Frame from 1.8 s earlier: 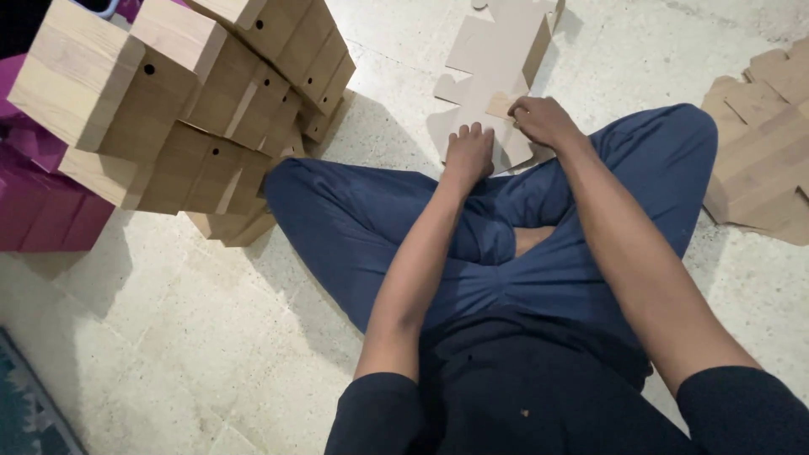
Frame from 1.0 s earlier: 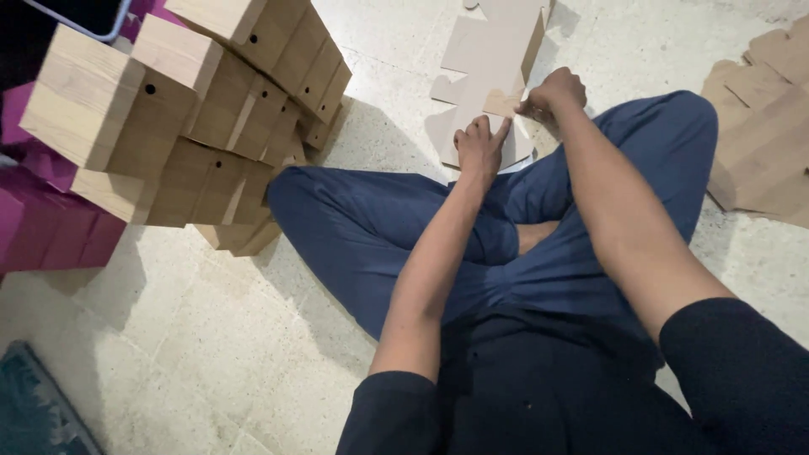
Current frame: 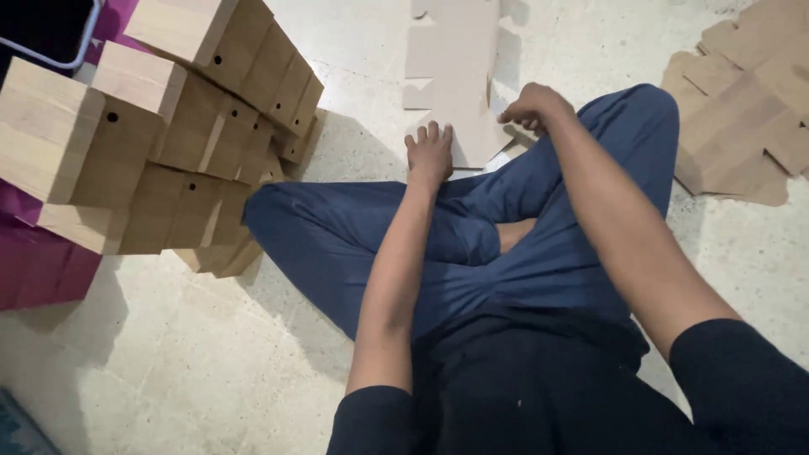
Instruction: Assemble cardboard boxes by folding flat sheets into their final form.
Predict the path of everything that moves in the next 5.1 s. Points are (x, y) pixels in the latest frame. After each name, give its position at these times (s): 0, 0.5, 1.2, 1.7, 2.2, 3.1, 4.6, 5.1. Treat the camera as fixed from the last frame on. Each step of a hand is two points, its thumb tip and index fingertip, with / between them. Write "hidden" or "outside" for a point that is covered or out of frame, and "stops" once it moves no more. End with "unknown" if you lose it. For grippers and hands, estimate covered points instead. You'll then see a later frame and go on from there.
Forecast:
wood-print cardboard box blank: (451, 73) (425, 71) (425, 68) (429, 71) (428, 68) (425, 73) (432, 81) (434, 105)
left hand: (444, 155)/(448, 125) (447, 141)/(458, 104) (452, 131)/(475, 103) (445, 133)/(473, 96) (444, 136)/(464, 97) (463, 147)/(442, 129) (471, 158)/(457, 136) (451, 145)/(465, 121)
right hand: (499, 121)/(521, 116) (485, 146)/(478, 130) (484, 145)/(486, 127) (484, 144)/(483, 131) (489, 156)/(488, 149) (487, 137)/(502, 129) (512, 112)/(517, 106) (505, 119)/(488, 81)

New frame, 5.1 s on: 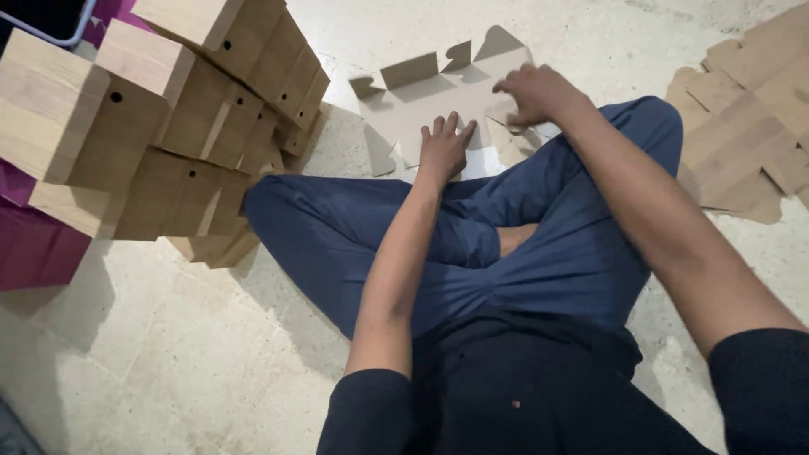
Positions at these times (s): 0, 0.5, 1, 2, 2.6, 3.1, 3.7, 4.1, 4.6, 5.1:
wood-print cardboard box blank: (442, 104) (439, 107) (431, 114) (437, 106) (444, 105) (455, 101) (460, 101) (460, 101) (468, 101) (487, 97)
left hand: (457, 145)/(472, 122) (459, 143)/(474, 118) (475, 151)/(492, 120) (471, 143)/(484, 118) (473, 151)/(480, 120) (435, 153)/(438, 125) (444, 151)/(467, 110) (441, 152)/(473, 119) (440, 148)/(468, 124) (418, 142)/(420, 120)
right hand: (512, 122)/(497, 84) (503, 129)/(504, 111) (501, 103)/(507, 49) (512, 133)/(503, 126) (528, 128)/(534, 124) (492, 162)/(472, 124) (483, 113)/(505, 82) (470, 127)/(499, 84) (492, 126)/(500, 85) (489, 155)/(469, 103)

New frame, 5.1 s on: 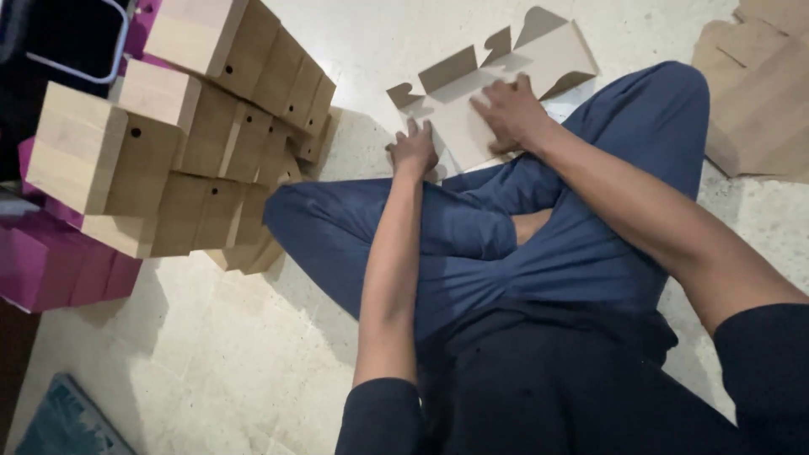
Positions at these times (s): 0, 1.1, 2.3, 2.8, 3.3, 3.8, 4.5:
wood-print cardboard box blank: (490, 94) (501, 66) (503, 60) (488, 44) (446, 49) (441, 54) (438, 51)
left hand: (424, 147)/(425, 125) (438, 151)/(440, 113) (458, 147)/(468, 106) (447, 138)/(444, 107) (465, 147)/(479, 118) (466, 144)/(468, 101) (485, 125)/(483, 101)
right hand: (499, 153)/(472, 103) (483, 100)/(488, 99) (503, 125)/(503, 106) (508, 120)/(502, 87) (515, 104)/(529, 87) (494, 120)/(484, 122) (504, 128)/(501, 123)

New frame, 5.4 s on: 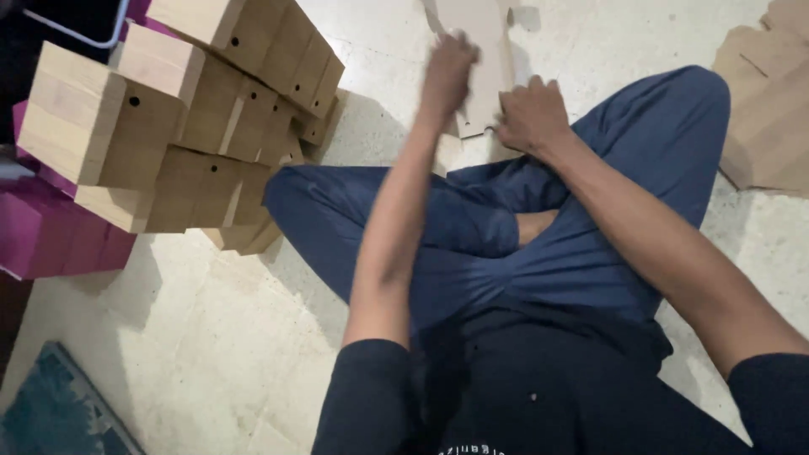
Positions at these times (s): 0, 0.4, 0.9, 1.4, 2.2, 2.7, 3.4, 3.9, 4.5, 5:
wood-print cardboard box blank: (480, 61) (467, 61) (427, 101) (424, 98) (415, 95) (422, 100) (434, 96) (421, 88) (485, 56) (529, 62)
left hand: (454, 73)/(472, 66) (430, 94)/(437, 93) (449, 110)/(442, 113) (465, 113)/(459, 113) (456, 107)/(463, 92) (455, 106)/(468, 82) (416, 73)/(397, 83) (375, 75)/(390, 81) (471, 90)/(472, 98) (414, 119)/(449, 93)
right hand: (498, 126)/(510, 115) (453, 145)/(463, 132) (511, 99)/(500, 102) (490, 93)/(488, 88) (476, 93)/(480, 96) (489, 99)/(487, 97) (468, 101)/(505, 124) (474, 112)/(514, 131) (494, 107)/(498, 79) (492, 109)/(487, 108)

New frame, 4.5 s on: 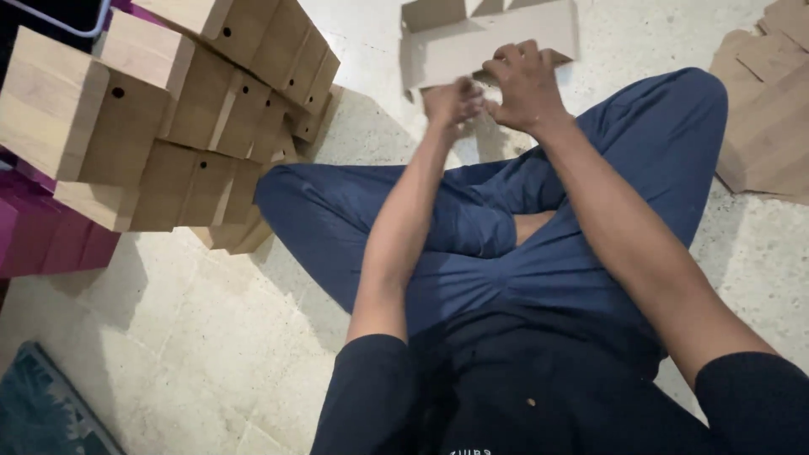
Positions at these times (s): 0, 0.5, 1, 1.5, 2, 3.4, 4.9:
wood-print cardboard box blank: (483, 48) (526, 55) (526, 60) (523, 61) (527, 60) (456, 15) (452, 48)
left hand: (469, 83)/(469, 91) (411, 111)/(446, 85) (446, 99)/(438, 99) (445, 88)/(444, 90) (463, 94)/(461, 93) (428, 85)/(437, 65) (459, 87)/(462, 87)
right hand: (492, 101)/(496, 72) (490, 102)/(484, 102) (482, 84)/(491, 88) (482, 96)/(477, 91) (487, 84)/(480, 76) (520, 72)/(496, 27) (485, 90)/(485, 92)

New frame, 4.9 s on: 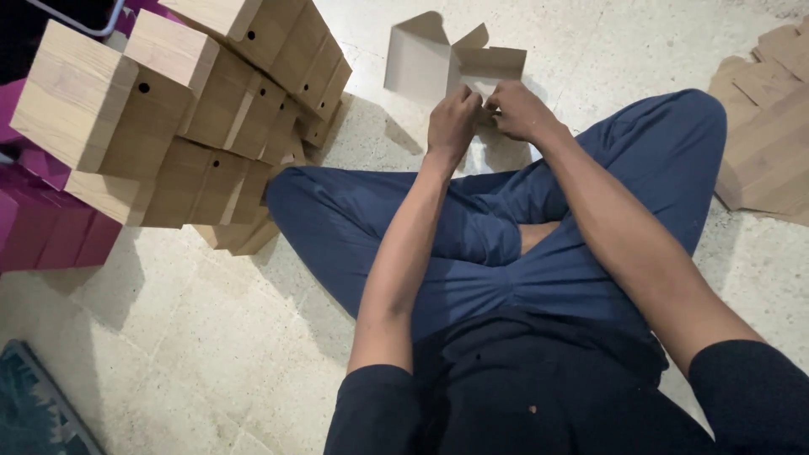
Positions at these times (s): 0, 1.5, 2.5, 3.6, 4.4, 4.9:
wood-print cardboard box blank: (461, 73) (467, 64) (467, 92) (483, 107) (489, 94) (484, 95)
left hand: (467, 110)/(471, 111) (467, 91)/(452, 88) (428, 104)/(443, 85) (461, 140)/(469, 96) (448, 120)/(467, 97) (459, 119)/(469, 82)
right hand: (492, 115)/(491, 116) (472, 115)/(485, 119) (557, 61)/(526, 28) (494, 94)/(501, 81) (493, 80)/(501, 70) (483, 103)/(475, 80)

